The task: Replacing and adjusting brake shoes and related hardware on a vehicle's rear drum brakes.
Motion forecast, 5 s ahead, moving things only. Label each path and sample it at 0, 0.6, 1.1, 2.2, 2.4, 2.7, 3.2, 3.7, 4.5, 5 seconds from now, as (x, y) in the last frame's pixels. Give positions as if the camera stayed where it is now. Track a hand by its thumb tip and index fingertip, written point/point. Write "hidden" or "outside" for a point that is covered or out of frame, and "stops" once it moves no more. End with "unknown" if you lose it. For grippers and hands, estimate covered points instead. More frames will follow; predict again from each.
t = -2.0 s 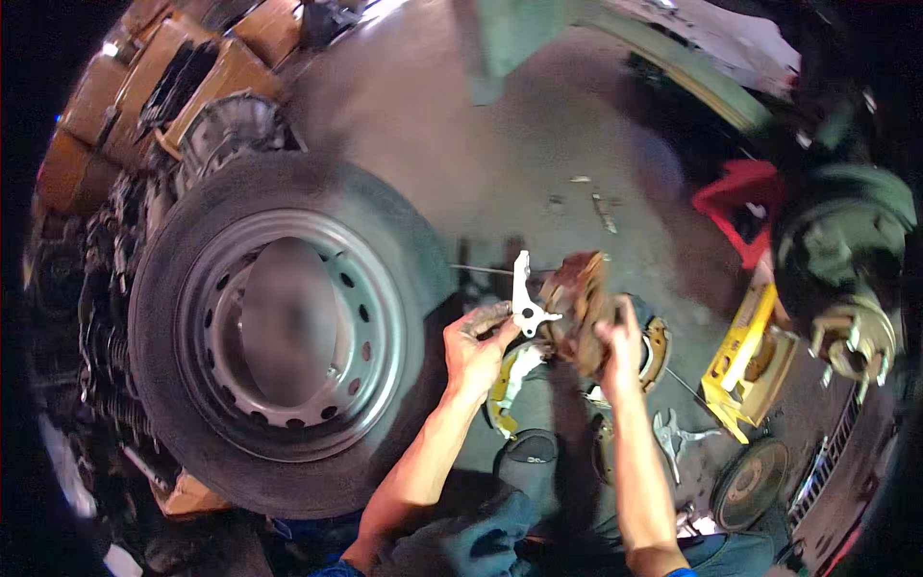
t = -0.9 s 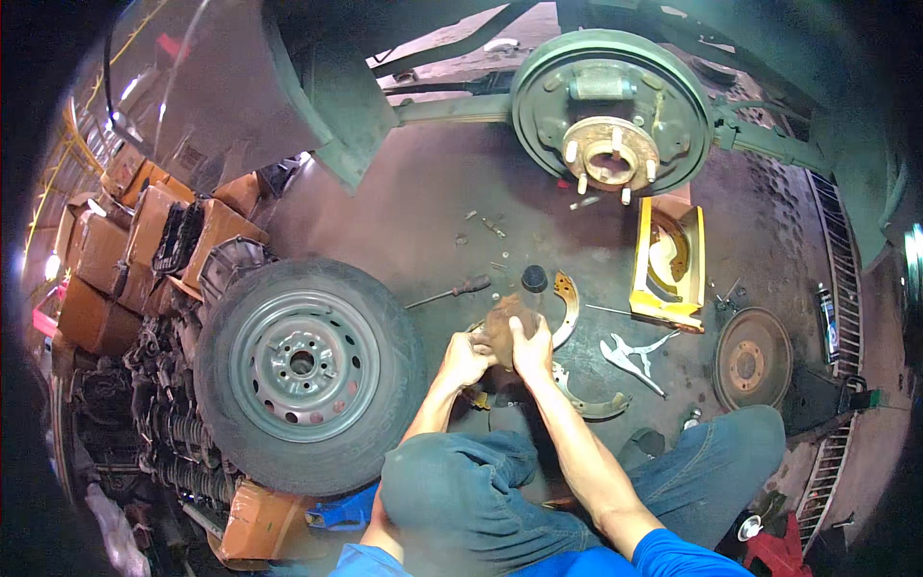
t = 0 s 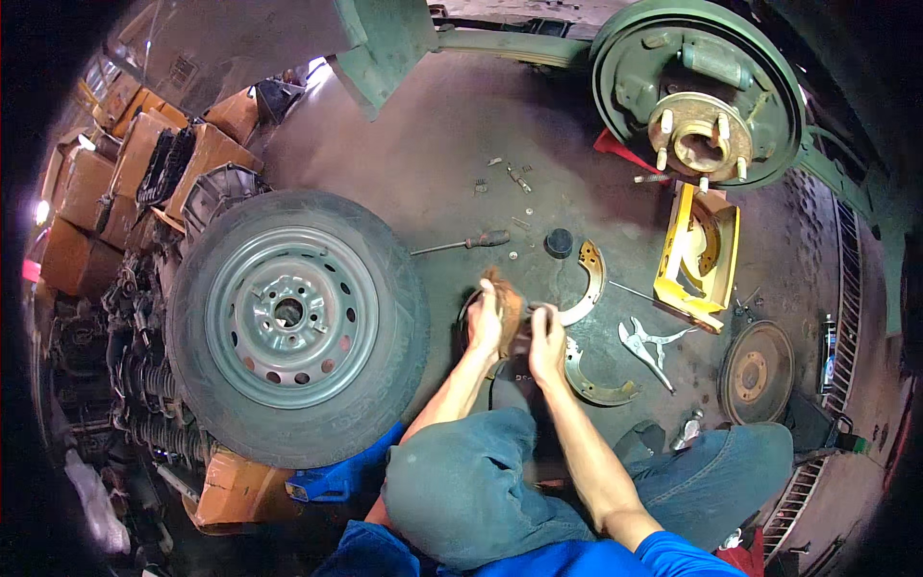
silver metal brake adjuster lever: (526, 310) (514, 306) (513, 306) (523, 305) (525, 305) (518, 302) (507, 313) (511, 317) (492, 308) (492, 310)
worn brown sandpaper piece: (503, 310) (494, 285) (487, 279) (514, 310) (502, 305) (500, 314) (491, 325) (503, 336) (448, 195) (448, 195)
yellow brake shoe with attached arm: (480, 361) (480, 361) (480, 361) (480, 361) (480, 361) (480, 361) (480, 361) (480, 361) (473, 327) (481, 334)
left hand: (485, 281)/(505, 293) (493, 285)/(494, 281) (486, 282)/(476, 264) (519, 305)/(507, 284) (509, 295)/(504, 287) (493, 288)/(496, 299) (465, 281)/(485, 291) (510, 308)/(502, 300) (484, 317)/(470, 312) (496, 331)/(487, 310)
right hand: (533, 311)/(531, 309) (518, 315)/(524, 307) (519, 318)/(529, 300) (545, 290)/(531, 288) (522, 314)/(519, 299) (527, 309)/(525, 300) (519, 313)/(516, 310) (526, 318)/(522, 314) (511, 303)/(508, 305) (513, 304)/(510, 309)

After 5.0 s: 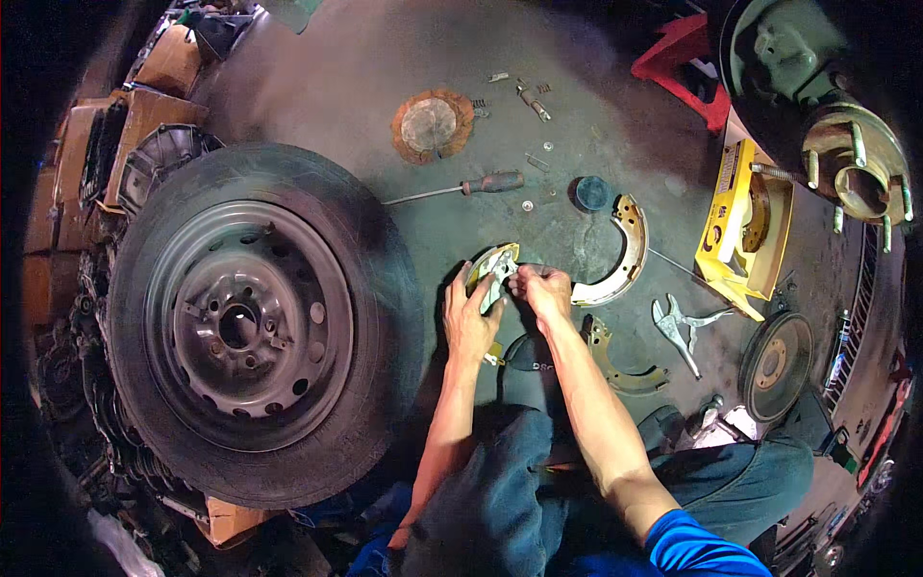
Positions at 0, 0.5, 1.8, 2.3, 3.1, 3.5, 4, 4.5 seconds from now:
silver metal brake adjuster lever: (496, 274) (498, 275) (494, 262) (485, 278) (510, 295) (517, 294) (527, 288) (508, 306)
yellow brake shoe with attached arm: (479, 293) (479, 294) (492, 277) (492, 306) (530, 328) (533, 330) (537, 337) (523, 347)
left hand: (502, 303)/(491, 278) (505, 307)/(494, 278) (492, 286)/(492, 263) (494, 297)/(482, 272) (529, 314)/(509, 282) (531, 326)/(515, 288) (531, 310)/(529, 297) (528, 321)/(520, 292)
right hand: (522, 265)/(518, 271) (522, 265)/(518, 271) (512, 263)/(512, 271) (496, 292)/(506, 269) (530, 310)/(540, 273) (522, 319)/(545, 275) (554, 316)/(547, 276) (532, 321)/(530, 303)

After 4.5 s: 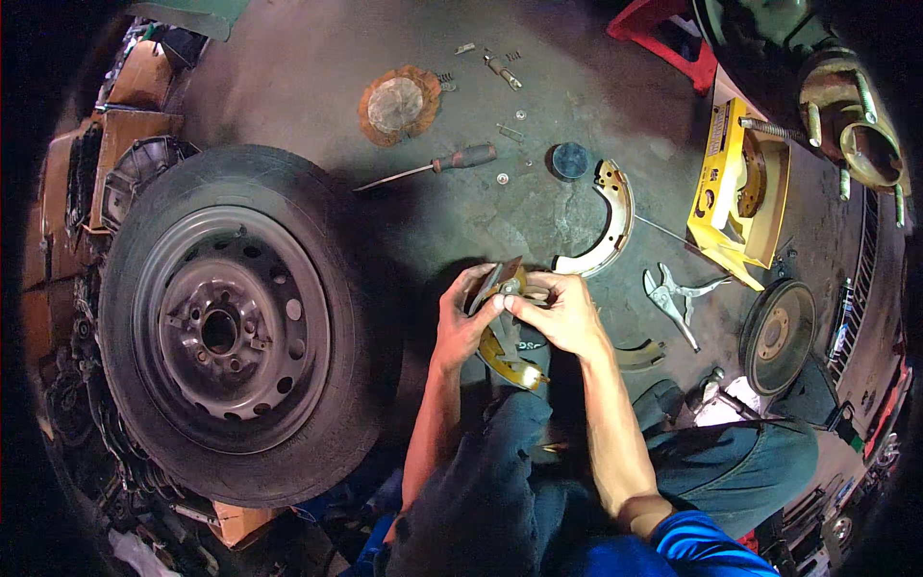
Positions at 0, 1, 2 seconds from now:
silver metal brake adjuster lever: (486, 286) (473, 304) hidden
yellow brake shoe with attached arm: (499, 330) (494, 315) (475, 317)
left hand: (508, 300)/(499, 270) (488, 350)/(482, 277) (464, 273)/(452, 257)
right hand: (510, 301)/(508, 282) (507, 345)/(512, 309) (536, 180)/(537, 174)

